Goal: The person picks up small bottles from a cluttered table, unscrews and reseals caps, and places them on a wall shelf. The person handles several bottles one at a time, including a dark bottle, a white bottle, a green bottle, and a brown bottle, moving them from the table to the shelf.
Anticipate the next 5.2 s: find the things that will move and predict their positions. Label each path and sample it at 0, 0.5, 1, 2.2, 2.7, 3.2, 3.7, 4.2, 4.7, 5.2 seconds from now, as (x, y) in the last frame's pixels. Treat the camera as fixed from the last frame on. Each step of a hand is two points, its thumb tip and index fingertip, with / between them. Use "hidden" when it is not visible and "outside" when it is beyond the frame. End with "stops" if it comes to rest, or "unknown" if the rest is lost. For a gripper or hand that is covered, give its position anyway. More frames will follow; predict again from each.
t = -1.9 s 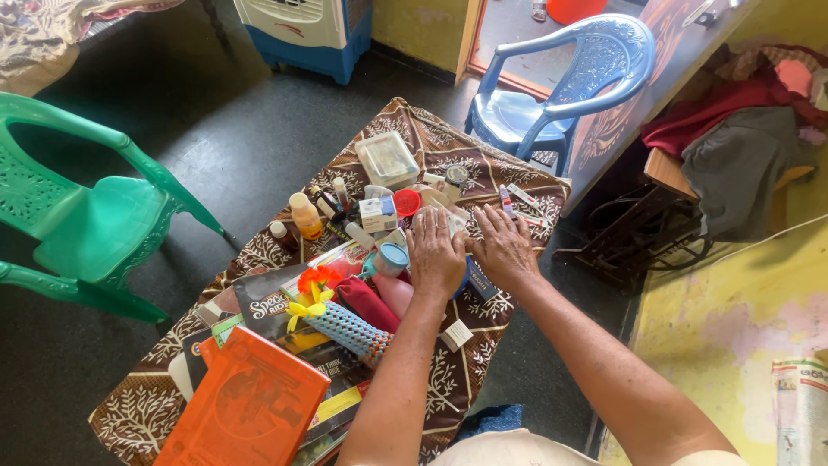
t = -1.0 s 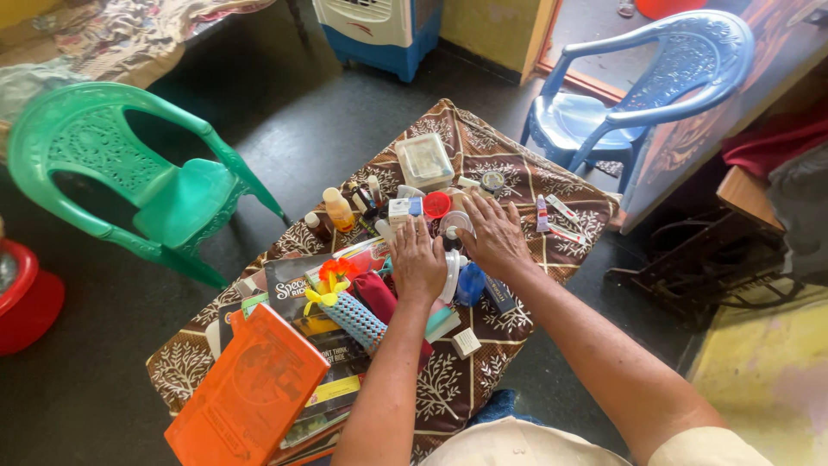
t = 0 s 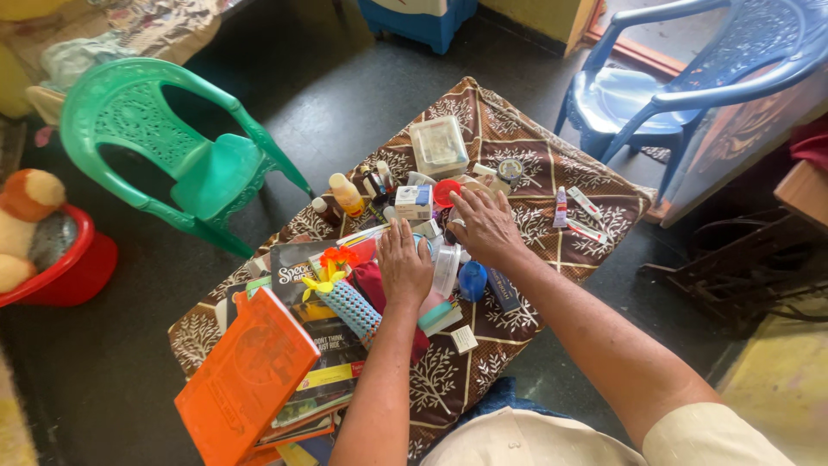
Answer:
dark brown bottle with white cap and red-and-white label: (450, 236) (450, 236) (452, 227) (456, 195) (468, 200) (469, 211) (475, 226) (481, 237) (448, 235) (422, 218)
left hand: (425, 239)/(401, 219) (431, 228)/(411, 207) (430, 229)/(414, 210) (469, 207)/(455, 188) (474, 209)/(473, 198) (469, 213)/(473, 199) (473, 229)/(476, 216) (482, 238)/(481, 231) (443, 229)/(456, 222) (402, 207)/(421, 199)
right hand: (450, 227)/(455, 192) (453, 230)/(455, 208) (458, 228)/(452, 212) (463, 165)/(459, 154) (481, 167)/(470, 149) (483, 174)/(465, 158) (489, 180)/(464, 176) (495, 187)/(475, 194) (463, 194)/(444, 186) (428, 229)/(430, 208)

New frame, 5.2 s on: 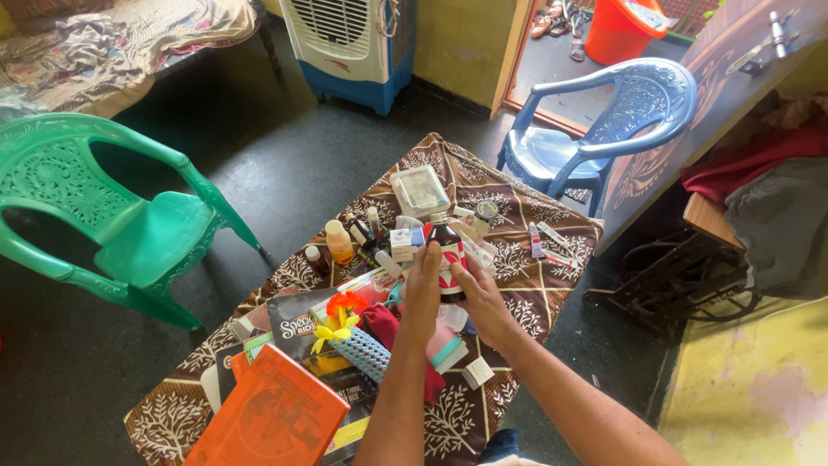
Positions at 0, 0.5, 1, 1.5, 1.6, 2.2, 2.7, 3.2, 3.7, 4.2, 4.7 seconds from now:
dark brown bottle with white cap and red-and-white label: (448, 256) (466, 265) (488, 263) (493, 267) (494, 267) (496, 254) (495, 250) (495, 257) (500, 262) (505, 267) (491, 258)
left hand: (432, 247)/(441, 240) (450, 212)/(468, 218) (482, 209)/(495, 219) (482, 213)/(487, 210) (485, 213)/(490, 210) (507, 242)/(498, 224) (510, 258)/(501, 243) (511, 274)/(496, 236) (508, 284)/(497, 241) (509, 290)/(502, 249) (505, 274)/(476, 239)
right hand: (458, 265)/(451, 247) (484, 254)/(457, 264) (487, 269)/(478, 252) (498, 262)/(478, 258) (499, 262)/(480, 258) (500, 264)/(492, 242) (490, 272)/(495, 240) (488, 282)/(494, 237) (507, 278)/(506, 237) (512, 275)/(511, 240) (493, 284)/(506, 234)

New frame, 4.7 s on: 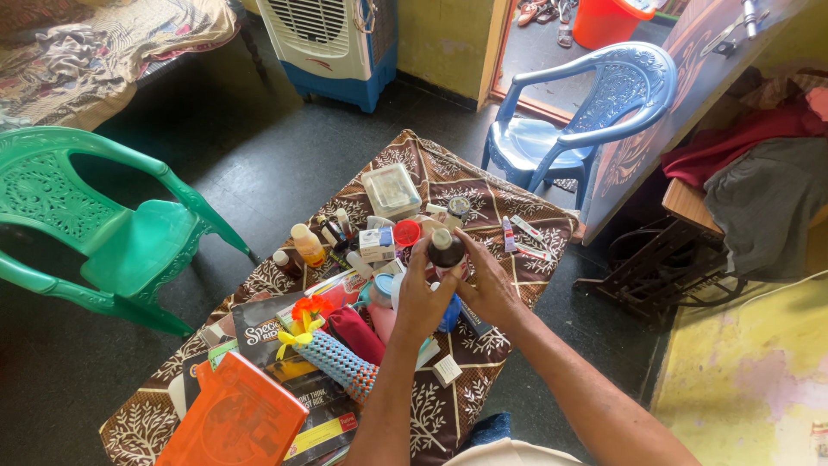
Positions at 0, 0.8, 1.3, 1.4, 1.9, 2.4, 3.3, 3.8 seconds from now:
dark brown bottle with white cap and red-and-white label: (446, 252) (434, 260) (435, 264) (435, 265) (437, 268) (440, 264) (453, 244) (455, 251)
left hand: (458, 269)/(430, 234) (410, 241)/(423, 239) (411, 243)/(442, 254) (412, 244)/(449, 261) (414, 251)/(455, 273) (416, 244)/(434, 249) (444, 251)/(430, 221) (445, 256)/(438, 233)
right hand: (450, 279)/(460, 228) (460, 257)/(443, 243) (455, 257)/(441, 245) (453, 255)/(440, 245) (452, 254)/(442, 243) (461, 252)/(449, 246) (461, 269)/(463, 235) (451, 274)/(457, 243)

